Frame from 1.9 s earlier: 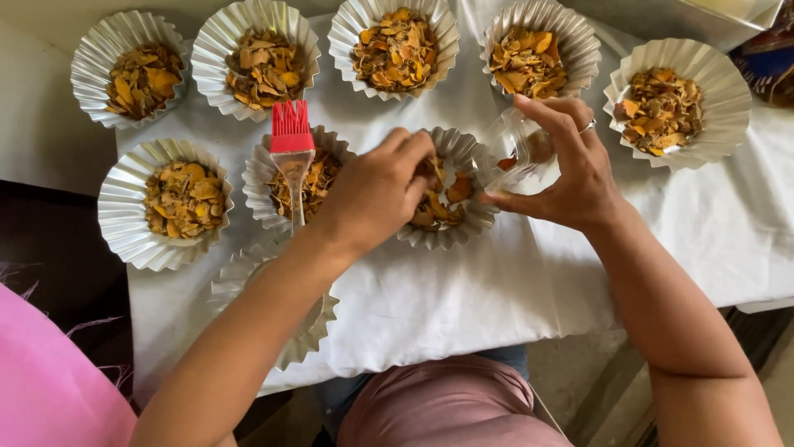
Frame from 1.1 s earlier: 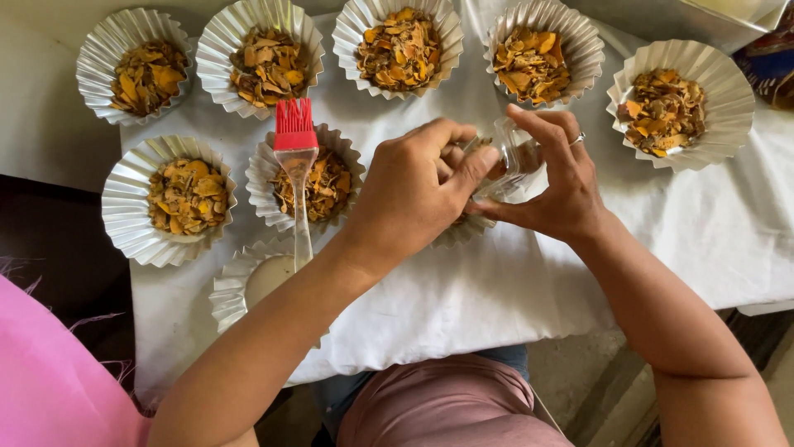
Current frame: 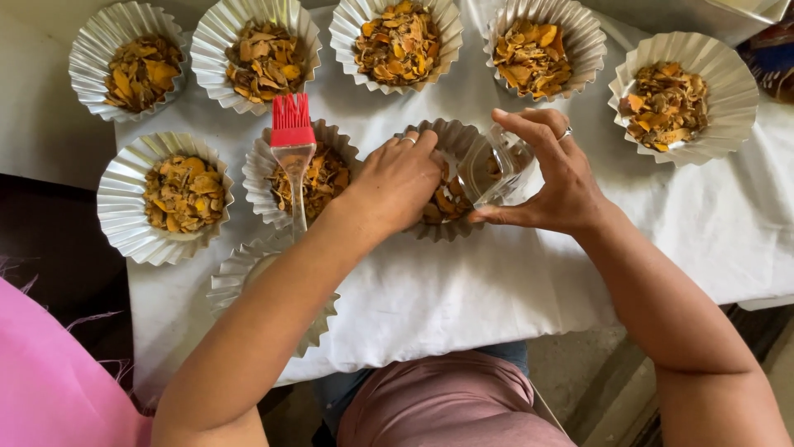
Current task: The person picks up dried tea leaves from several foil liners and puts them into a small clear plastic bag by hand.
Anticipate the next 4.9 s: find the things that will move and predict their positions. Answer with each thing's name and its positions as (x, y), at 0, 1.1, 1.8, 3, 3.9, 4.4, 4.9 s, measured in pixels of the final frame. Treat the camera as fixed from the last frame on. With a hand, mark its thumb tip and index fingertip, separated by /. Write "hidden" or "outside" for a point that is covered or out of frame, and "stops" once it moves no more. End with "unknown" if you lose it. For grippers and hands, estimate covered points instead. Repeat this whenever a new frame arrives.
bunch of dried tea leaves: (443, 199) (464, 175) (448, 198) (462, 195) (458, 172) (469, 144) (480, 169)
left hand: (409, 186)/(425, 172) (467, 156)/(450, 142) (495, 238)/(489, 168) (433, 202)/(441, 195) (456, 185)/(448, 183) (491, 150)/(468, 136) (505, 220)/(492, 158)
right hand: (471, 213)/(500, 115) (455, 207)/(492, 115) (466, 216)/(502, 113) (479, 207)/(520, 101) (461, 211)/(502, 112) (459, 213)/(502, 113) (468, 216)/(503, 118)

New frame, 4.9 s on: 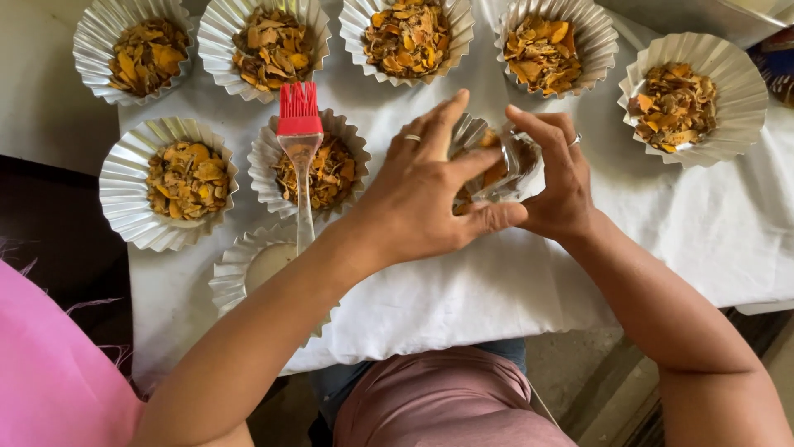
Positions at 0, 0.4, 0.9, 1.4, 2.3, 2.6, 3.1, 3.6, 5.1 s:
small clear plastic bag: (509, 165) (507, 163) (523, 150) (525, 150) (513, 157) stops
bunch of dried tea leaves: (491, 164) (498, 163) (521, 149) (518, 147) (498, 158) (513, 155) stops
left hand: (517, 216)/(504, 153) (502, 225)/(491, 154) (450, 164)/(461, 143) (441, 182)/(446, 178) (479, 176)/(466, 171) (471, 167)/(472, 151) (413, 206)/(427, 192) (411, 161)/(425, 161) (510, 211)/(502, 152)
right hand: (477, 211)/(517, 113) (479, 212)/(523, 110) (492, 192)/(541, 97) (489, 183)/(536, 96) (477, 193)/(521, 105) (485, 197)/(531, 103) (483, 198)/(530, 103) (481, 198)/(524, 100) (489, 208)/(529, 104)

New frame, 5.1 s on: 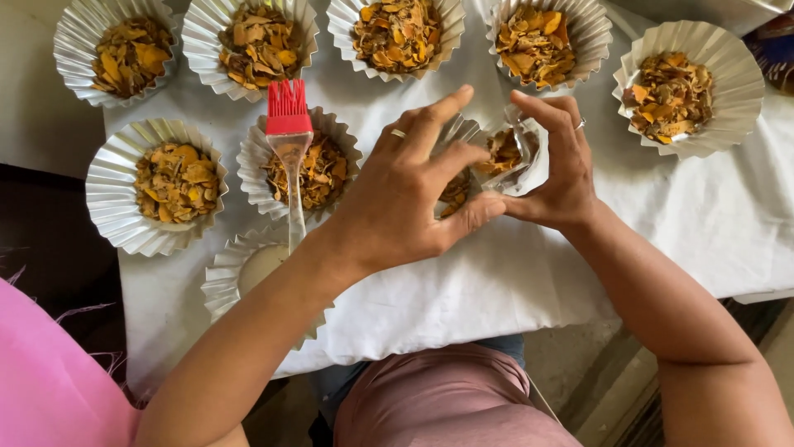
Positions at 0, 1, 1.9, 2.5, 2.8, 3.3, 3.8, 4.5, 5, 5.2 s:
left hand: (502, 210)/(493, 149) (463, 188)/(452, 170) (420, 170)/(434, 167) (480, 128)/(501, 102) (497, 155)/(511, 112) (404, 188)/(413, 187) (413, 188)/(437, 167) (431, 193)/(442, 180) (430, 191)/(446, 194) (420, 186)/(446, 181)
right hand: (482, 206)/(519, 99) (491, 186)/(529, 86) (474, 193)/(510, 94) (480, 189)/(516, 92) (479, 190)/(515, 96) (489, 188)/(531, 88) (484, 191)/(524, 88) (482, 195)/(518, 93) (473, 192)/(515, 93) (471, 193)/(512, 92)

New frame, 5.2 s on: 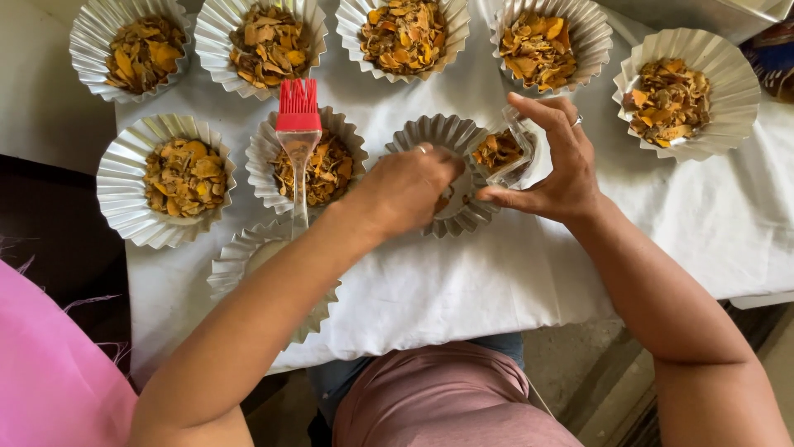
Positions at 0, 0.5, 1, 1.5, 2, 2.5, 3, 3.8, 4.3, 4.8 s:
left hand: (423, 185)/(448, 181) (493, 139)/(500, 129) (473, 177)/(486, 143) (423, 172)/(437, 160) (440, 186)/(445, 188) (446, 150)/(456, 151) (453, 142)/(468, 129) (435, 161)/(445, 162) (491, 135)/(503, 125) (496, 196)/(483, 151)
right hand: (473, 193)/(515, 95) (482, 199)/(519, 100) (482, 194)/(518, 98) (486, 195)/(527, 95) (486, 192)/(530, 93) (480, 192)/(524, 95) (482, 211)/(526, 106) (481, 196)/(526, 97) (478, 206)/(520, 106) (488, 210)/(533, 108)

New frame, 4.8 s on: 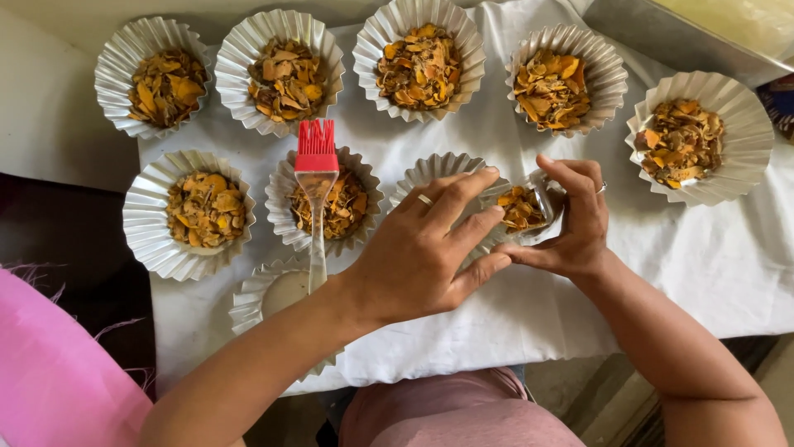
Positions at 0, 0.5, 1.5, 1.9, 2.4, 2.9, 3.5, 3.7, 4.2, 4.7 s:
small clear plastic bag: (524, 210) (528, 213) (527, 226) (532, 219) (532, 216) (546, 212) (535, 220) (534, 238) (540, 258) (532, 282)
bunch of dried tea leaves: (520, 209) (526, 213) (514, 226) (519, 222) (526, 214) (540, 217) (533, 226) (532, 250) (538, 262) (527, 293)
left hand: (510, 258)/(498, 212) (521, 270)/(519, 217) (508, 262)/(525, 222) (515, 254)/(519, 208) (508, 246)/(529, 218) (528, 242)/(535, 219) (523, 244)/(521, 186) (525, 240)/(528, 221) (508, 242)/(527, 241) (517, 266)/(511, 262)
right hand: (500, 256)/(547, 162) (494, 257)/(550, 166) (542, 248)/(534, 206) (538, 249)/(545, 207) (527, 247)/(538, 199) (546, 244)/(560, 205) (564, 237)/(559, 204) (563, 217)/(552, 210) (562, 243)/(559, 226) (559, 263)/(549, 245)

